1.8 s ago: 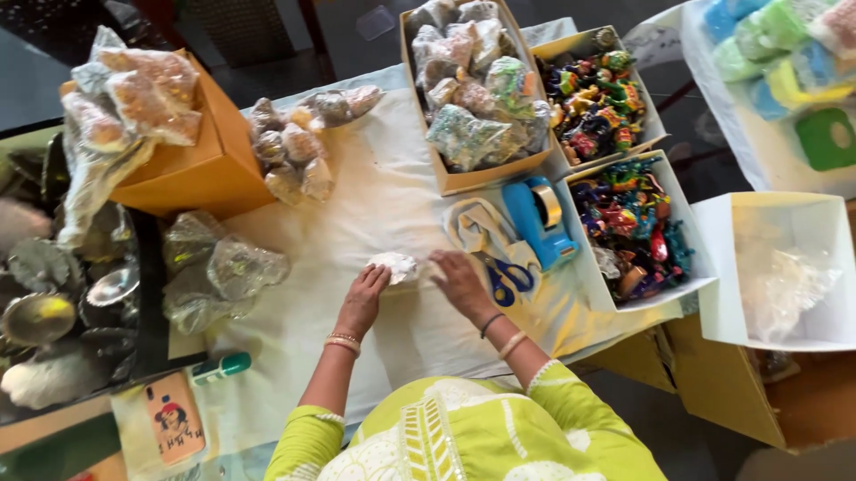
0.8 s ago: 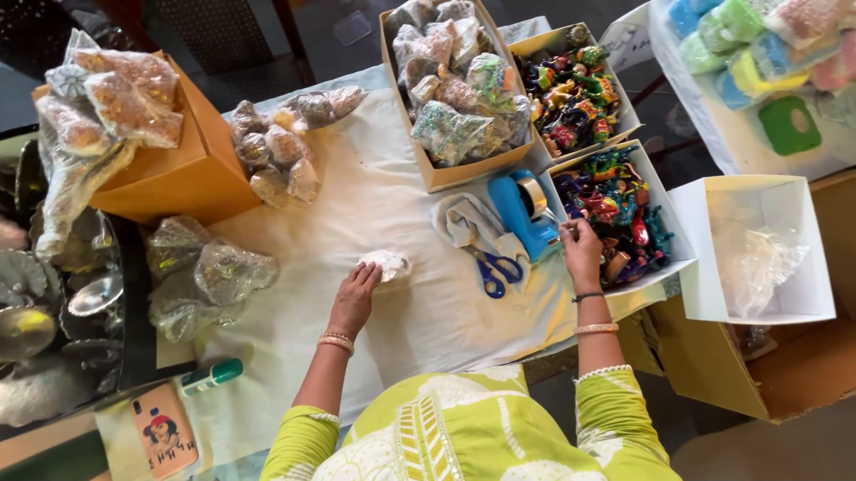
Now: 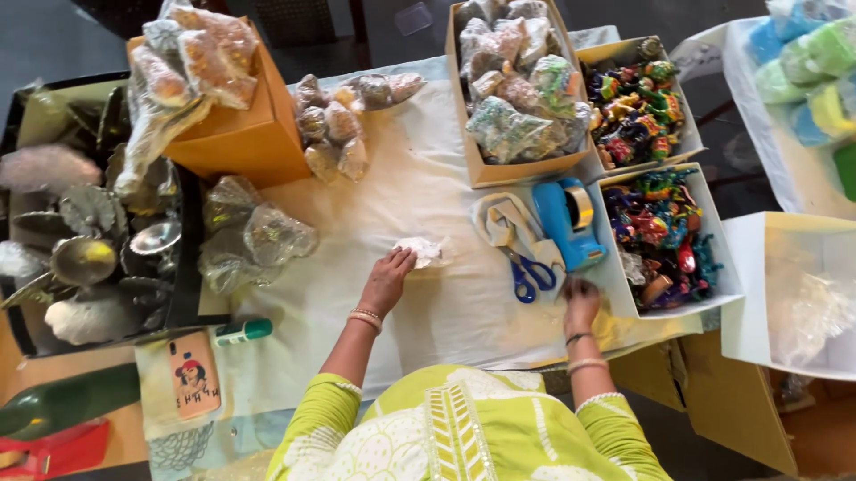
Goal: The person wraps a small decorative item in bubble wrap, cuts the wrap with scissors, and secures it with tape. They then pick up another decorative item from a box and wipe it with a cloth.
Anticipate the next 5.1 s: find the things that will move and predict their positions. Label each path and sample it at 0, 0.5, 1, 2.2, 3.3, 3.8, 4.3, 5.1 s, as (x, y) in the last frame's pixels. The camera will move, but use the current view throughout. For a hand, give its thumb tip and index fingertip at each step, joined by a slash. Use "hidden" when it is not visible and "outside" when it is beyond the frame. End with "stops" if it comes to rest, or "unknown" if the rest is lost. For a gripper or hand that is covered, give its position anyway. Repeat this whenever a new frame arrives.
right hand: (575, 276)/(575, 277) (455, 259)/(459, 259) (411, 252)/(417, 251) (415, 259)/(414, 254) (429, 268)/(415, 255) (422, 274)/(418, 261) (421, 275)/(417, 251) (430, 268)/(425, 254)

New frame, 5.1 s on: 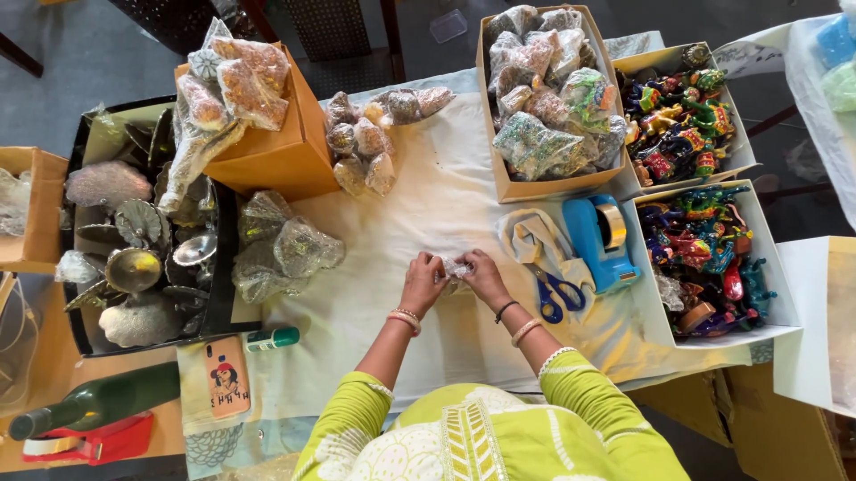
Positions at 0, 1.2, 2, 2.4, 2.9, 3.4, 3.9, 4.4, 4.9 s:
left hand: (447, 281)/(441, 272) (453, 278)/(444, 268) (454, 267)/(457, 257) (454, 267)/(456, 258) (452, 266)/(454, 255) (453, 264)/(449, 250) (459, 281)/(456, 267) stops
right hand: (460, 275)/(456, 261) (459, 269)/(461, 260) (473, 274)/(478, 270) (469, 274)/(471, 262) (469, 273)/(457, 269) (461, 263)/(453, 251) (463, 263)/(462, 267) (460, 260)/(458, 260) (459, 257)/(458, 257)

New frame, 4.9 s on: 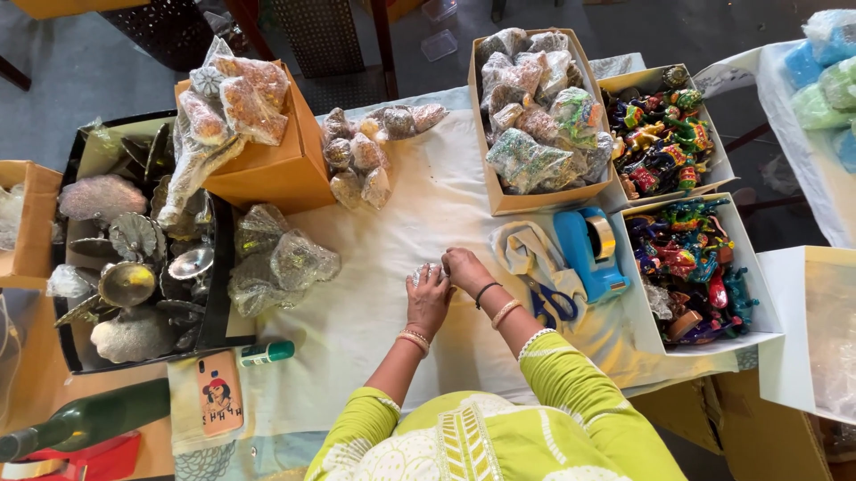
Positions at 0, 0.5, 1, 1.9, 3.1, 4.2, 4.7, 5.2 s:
left hand: (453, 289)/(448, 276) (440, 301)/(451, 278) (439, 300)/(452, 277) (434, 298)/(449, 275) (433, 299)/(449, 275) (435, 302)/(447, 280) stops
right hand: (449, 270)/(448, 270) (452, 269)/(449, 268) (473, 256)/(468, 255) (607, 268)/(612, 267) (615, 286)/(615, 287) (451, 276)/(453, 272) (450, 273)/(458, 261) (450, 275)/(448, 266)

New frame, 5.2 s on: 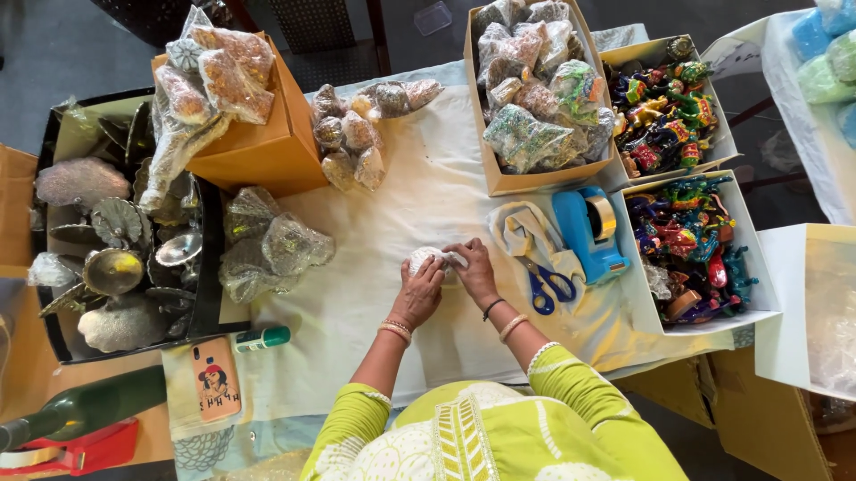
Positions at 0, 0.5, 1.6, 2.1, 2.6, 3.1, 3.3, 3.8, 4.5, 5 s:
small bubble-wrapped ornament: (429, 261) (427, 259) (429, 259) (427, 261) (439, 261) (435, 260) (429, 257) (407, 247) (340, 189) (337, 194)
left hand: (438, 290)/(443, 274) (437, 289)/(444, 274) (435, 292)/(444, 276) (436, 295)/(445, 275) (426, 277)/(431, 256) (415, 247)/(418, 243) (422, 263)/(418, 248) (401, 255)/(397, 238) (325, 180)/(327, 181) (318, 190)/(320, 179)
right hand: (450, 260)/(448, 251) (453, 262)/(448, 257) (457, 266)/(448, 260) (454, 263)/(449, 258) (458, 266)/(450, 256) (456, 261)/(448, 258) (453, 263)/(445, 260) (475, 279)/(473, 263) stops

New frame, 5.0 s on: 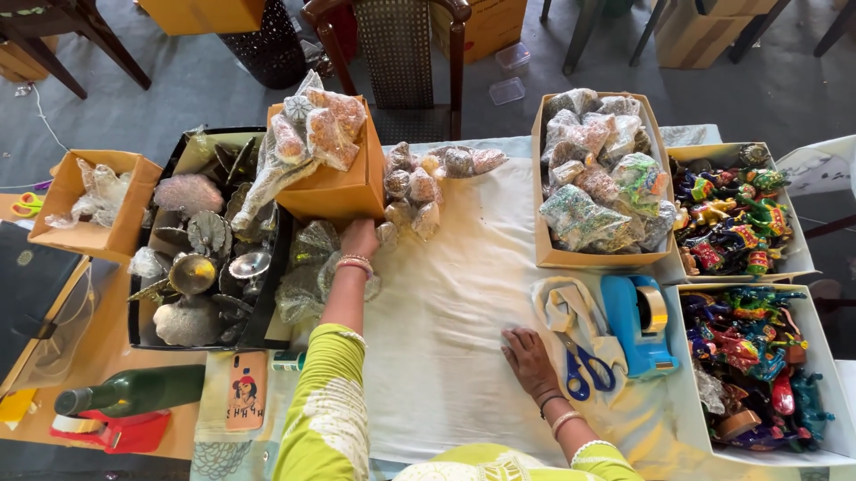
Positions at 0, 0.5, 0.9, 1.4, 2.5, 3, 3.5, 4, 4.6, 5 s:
left hand: (369, 228)/(372, 218) (370, 230)/(371, 225) (396, 318)/(398, 314) (242, 272)/(251, 260) (241, 280)/(246, 270) (221, 280)/(199, 265) (196, 262)/(194, 260) (185, 272)/(188, 266) (203, 256)/(201, 252) (223, 227)/(202, 219)

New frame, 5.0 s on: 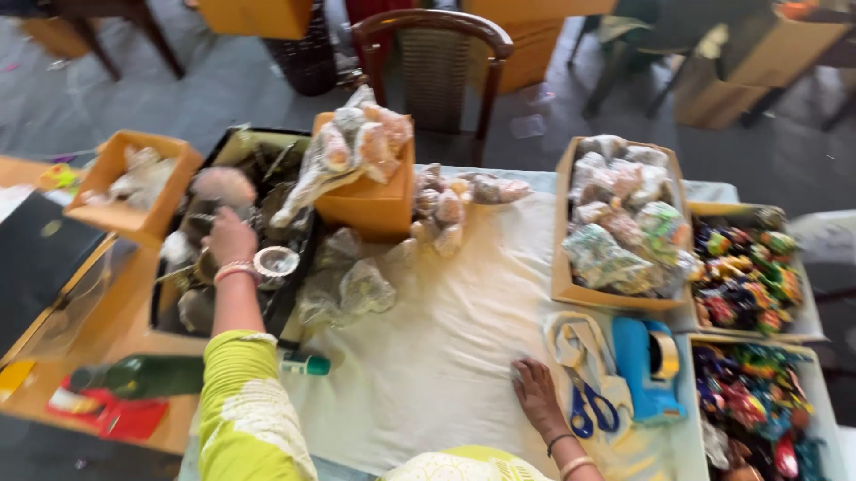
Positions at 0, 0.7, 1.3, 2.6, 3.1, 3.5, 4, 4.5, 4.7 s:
leaf-shaped metal ornament: (230, 218) (243, 263) (437, 382) (464, 352) (472, 370) (471, 357) (479, 361) (485, 399) (492, 394)
off-white wiping cloth: (579, 346) (590, 345) (605, 329) (488, 388) (484, 354) (483, 371) (478, 385) (487, 364) (505, 355)
left hand: (245, 222)/(227, 211) (219, 257)/(233, 240) (428, 369)/(443, 357) (475, 365)/(459, 326) (460, 343)/(478, 324) (450, 337)/(476, 323) (454, 341)/(482, 328) (479, 362)/(496, 364) (485, 362)/(506, 361)
right hand: (515, 381)/(515, 362) (580, 366)/(582, 361) (614, 350)/(617, 341) (494, 389)/(489, 370) (486, 372)/(488, 358) (488, 386)/(488, 377) (492, 406)/(491, 402) (498, 380)/(492, 369) (524, 364)/(518, 362)

